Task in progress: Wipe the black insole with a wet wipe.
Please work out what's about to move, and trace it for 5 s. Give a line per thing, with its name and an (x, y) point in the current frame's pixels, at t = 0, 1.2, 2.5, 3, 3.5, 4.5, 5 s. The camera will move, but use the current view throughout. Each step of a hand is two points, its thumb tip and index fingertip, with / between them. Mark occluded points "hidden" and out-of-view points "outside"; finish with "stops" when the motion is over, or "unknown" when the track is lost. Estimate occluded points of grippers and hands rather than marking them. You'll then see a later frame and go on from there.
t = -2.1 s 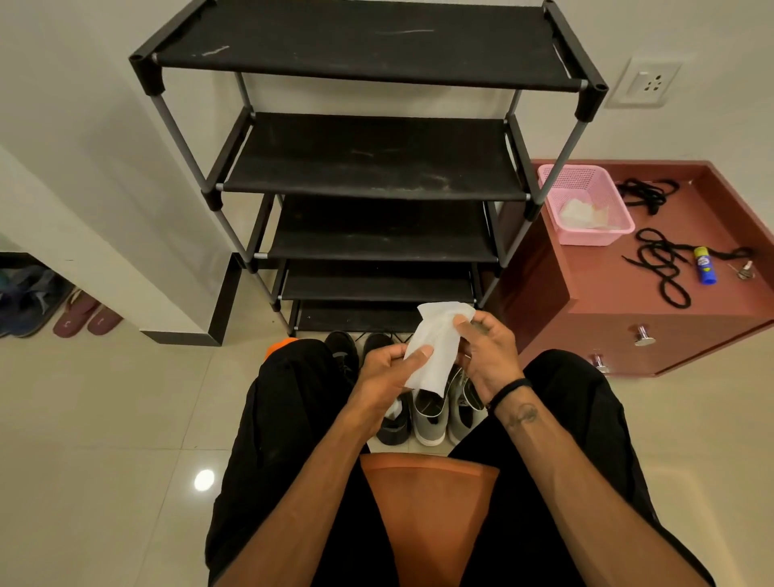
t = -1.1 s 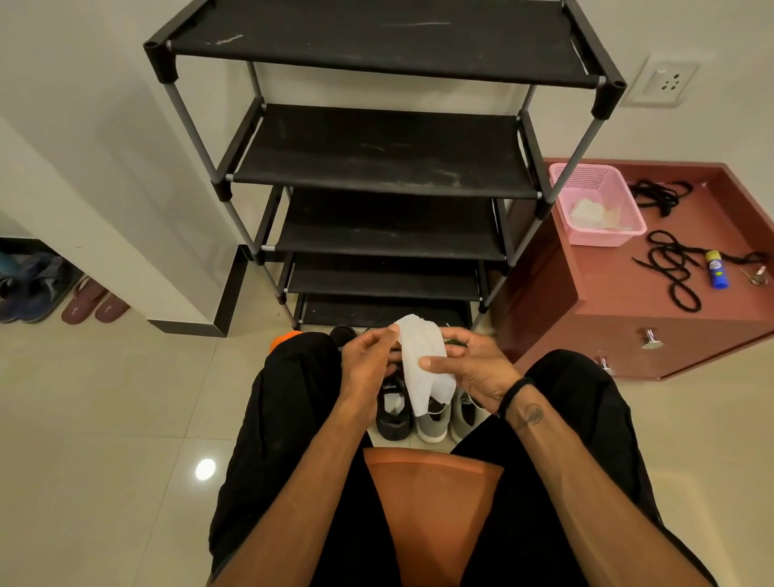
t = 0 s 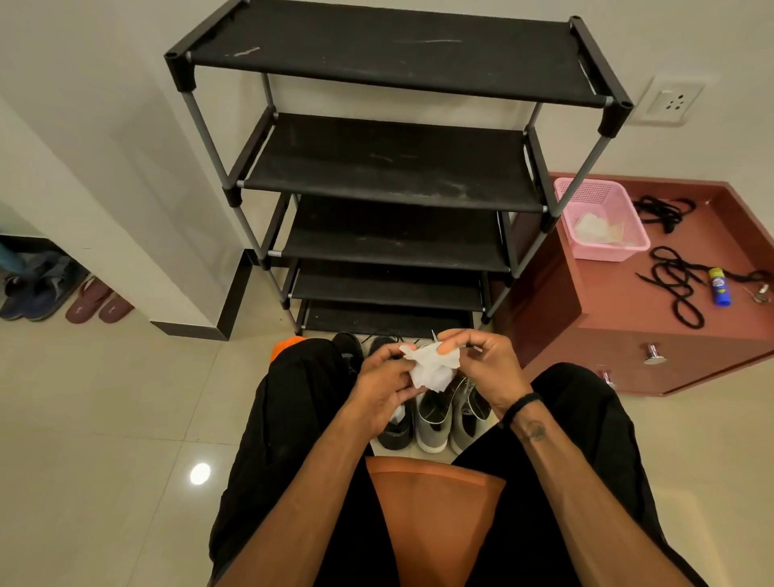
white wet wipe: (432, 366) (483, 344) (511, 326) (492, 319) (490, 332) (462, 330) (442, 352)
black insole: (478, 401) (478, 401) (487, 353) (420, 343) (427, 340) (436, 335) (413, 354)
left hand: (415, 364)/(417, 351) (440, 350)/(426, 327) (479, 359)/(476, 363) (428, 387)/(423, 381) (432, 384)/(424, 375) (460, 401)/(444, 382) (391, 311)/(407, 323)
right hand: (452, 357)/(438, 353) (478, 340)/(488, 333) (517, 329)/(517, 323) (489, 334)/(494, 325) (504, 315)/(498, 327) (468, 341)/(462, 327) (446, 363)/(442, 344)

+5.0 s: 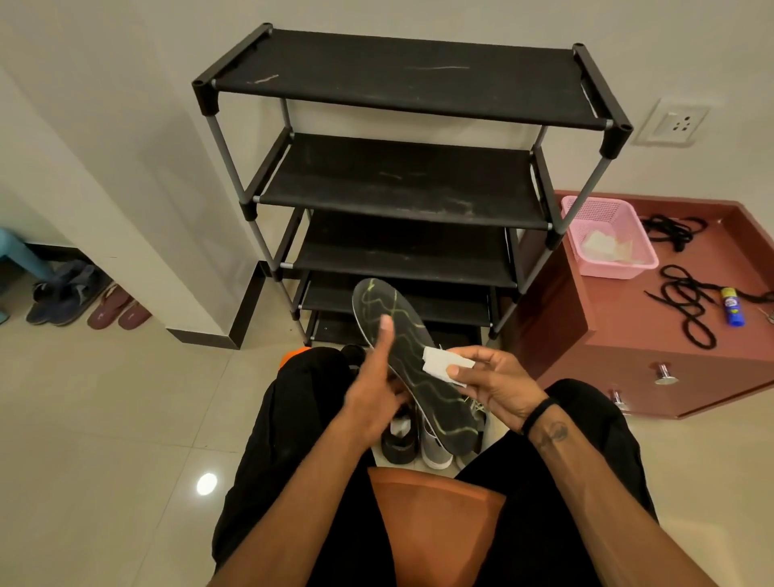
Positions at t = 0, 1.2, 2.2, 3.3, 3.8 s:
white wet wipe: (445, 364) (431, 309) (383, 297) (413, 293) (378, 333)
black insole: (415, 366) (416, 402) (400, 401) (407, 406) (402, 411)
left hand: (395, 323)/(411, 335) (356, 325)/(402, 324) (360, 318)/(410, 320) (367, 318)/(423, 324) (371, 322)/(420, 325)
right hand: (449, 375)/(445, 357) (426, 321)/(434, 287) (393, 302)/(379, 295) (416, 295)/(408, 289) (388, 343)/(373, 335)

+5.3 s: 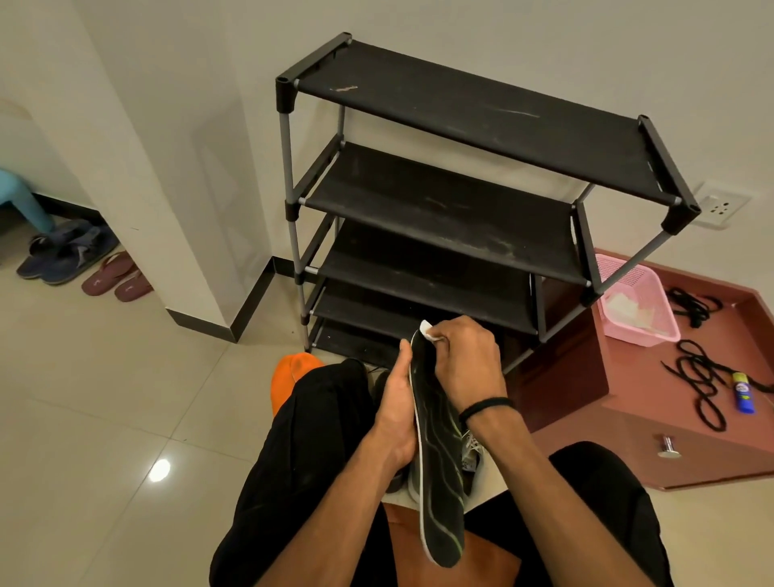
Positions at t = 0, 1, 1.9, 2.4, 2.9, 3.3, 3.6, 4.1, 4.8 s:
white wet wipe: (428, 330) (399, 360) (418, 367) (432, 356) (423, 395) (455, 370) (477, 365) (415, 391) (412, 351)
black insole: (437, 445) (422, 442) (423, 439) (430, 430) (431, 441) (429, 443) (443, 432) (425, 413) (423, 375)
left hand: (408, 348)/(454, 362) (394, 347)/(438, 360) (392, 350)/(437, 368) (405, 346)/(450, 371) (399, 349)/(454, 375) (393, 357)/(449, 385) (430, 368)/(473, 395) (400, 350)/(451, 370) (415, 353)/(449, 359)
right hand: (442, 339)/(428, 330) (407, 367)/(394, 358) (431, 373)/(417, 366) (452, 360)/(437, 351) (430, 407)/(420, 396) (464, 372)/(465, 360) (486, 365)/(477, 351) (424, 402)/(409, 392) (427, 355)/(410, 349)

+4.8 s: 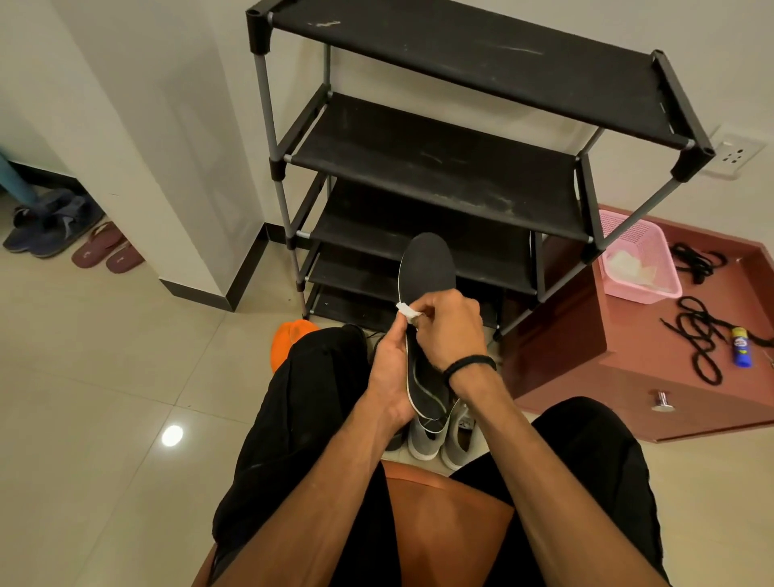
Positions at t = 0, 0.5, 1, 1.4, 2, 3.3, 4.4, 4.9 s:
white wet wipe: (408, 312) (434, 358) (470, 312) (468, 314) (434, 372) (412, 338) (454, 376) (447, 376)
black insole: (418, 336) (426, 314) (430, 327) (437, 332) (428, 327) (423, 289) (438, 303) (428, 294)
left hand: (410, 314)/(445, 320) (403, 304)/(449, 314) (412, 301)/(457, 319) (417, 305)/(464, 322) (398, 306)/(454, 324) (401, 315)/(446, 322) (415, 321)/(464, 330) (403, 319)/(453, 331)
right hand: (423, 316)/(405, 311) (437, 359)/(432, 346) (479, 322)/(477, 309) (474, 316)/(469, 285) (436, 379)/(435, 362) (417, 346)/(411, 322) (453, 381)/(456, 359) (447, 381)/(450, 360)

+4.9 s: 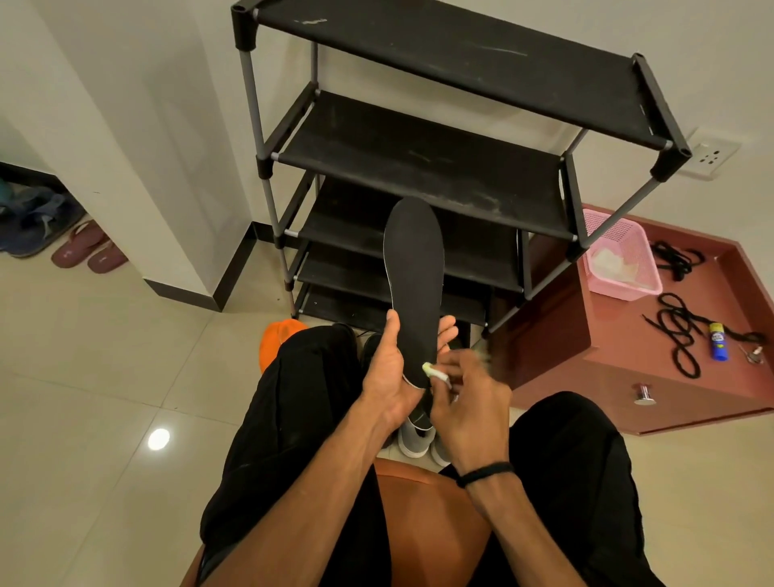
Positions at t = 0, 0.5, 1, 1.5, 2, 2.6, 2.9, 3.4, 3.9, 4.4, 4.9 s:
white wet wipe: (435, 373) (445, 341) (430, 376) (423, 332) (435, 315) (420, 376) (450, 362) (419, 349) (412, 359) (426, 304) (430, 371)
black insole: (416, 292) (419, 293) (430, 303) (438, 294) (438, 297) (423, 298) (418, 294) (429, 296) (429, 291) (436, 287) (420, 301)
left hand: (392, 317)/(441, 328) (402, 319)/(443, 321) (410, 324)/(455, 334) (411, 323)/(449, 328) (417, 328)/(455, 329) (402, 320)/(448, 328) (398, 316)/(443, 320) (407, 324)/(448, 332) (402, 321)/(443, 327) (411, 324)/(450, 323) (395, 320)/(441, 327)
right hand: (435, 377)/(438, 357) (448, 342)/(450, 321) (432, 376)/(433, 352) (424, 338)/(423, 318) (437, 317)/(437, 295) (420, 381)/(421, 358) (448, 361)/(453, 343) (421, 351)/(419, 329) (414, 363)/(410, 341) (428, 309)/(431, 285) (433, 374)/(433, 351)

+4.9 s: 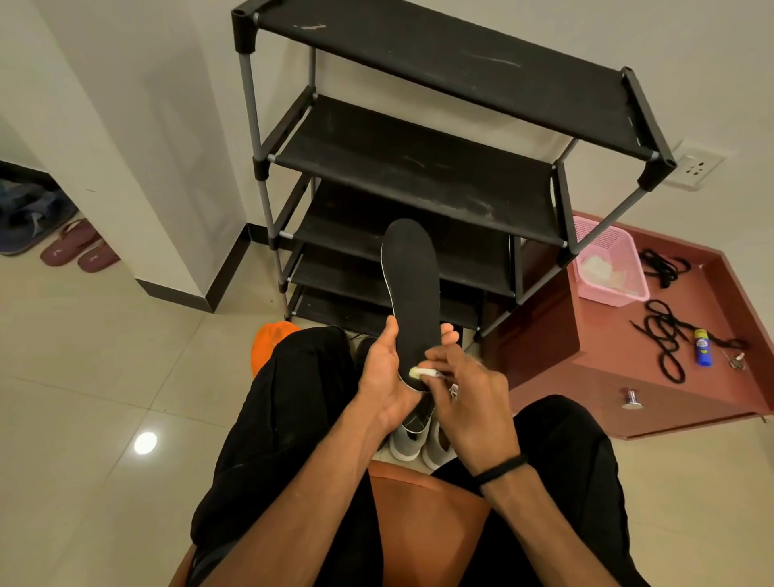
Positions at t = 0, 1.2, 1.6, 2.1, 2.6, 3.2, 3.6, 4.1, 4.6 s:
white wet wipe: (423, 373) (468, 344) (439, 351) (456, 334) (473, 290) (414, 373) (428, 320) (432, 300) (462, 279)
black insole: (414, 304) (435, 314) (444, 320) (450, 337) (459, 350) (424, 394) (426, 392) (426, 397) (435, 394)
left hand: (389, 322)/(434, 330) (408, 318)/(455, 331) (414, 328)/(453, 345) (429, 333)/(471, 352) (440, 338)/(479, 365) (398, 319)/(441, 333) (404, 324)/(445, 335) (412, 321)/(454, 333) (425, 320)/(471, 345)
right hand: (426, 376)/(426, 353) (469, 347)/(478, 333) (440, 355)/(439, 350) (455, 340)/(457, 333) (469, 292)/(473, 287) (408, 380)/(417, 369) (427, 321)/(426, 314) (431, 298)/(427, 293) (460, 275)/(454, 273)

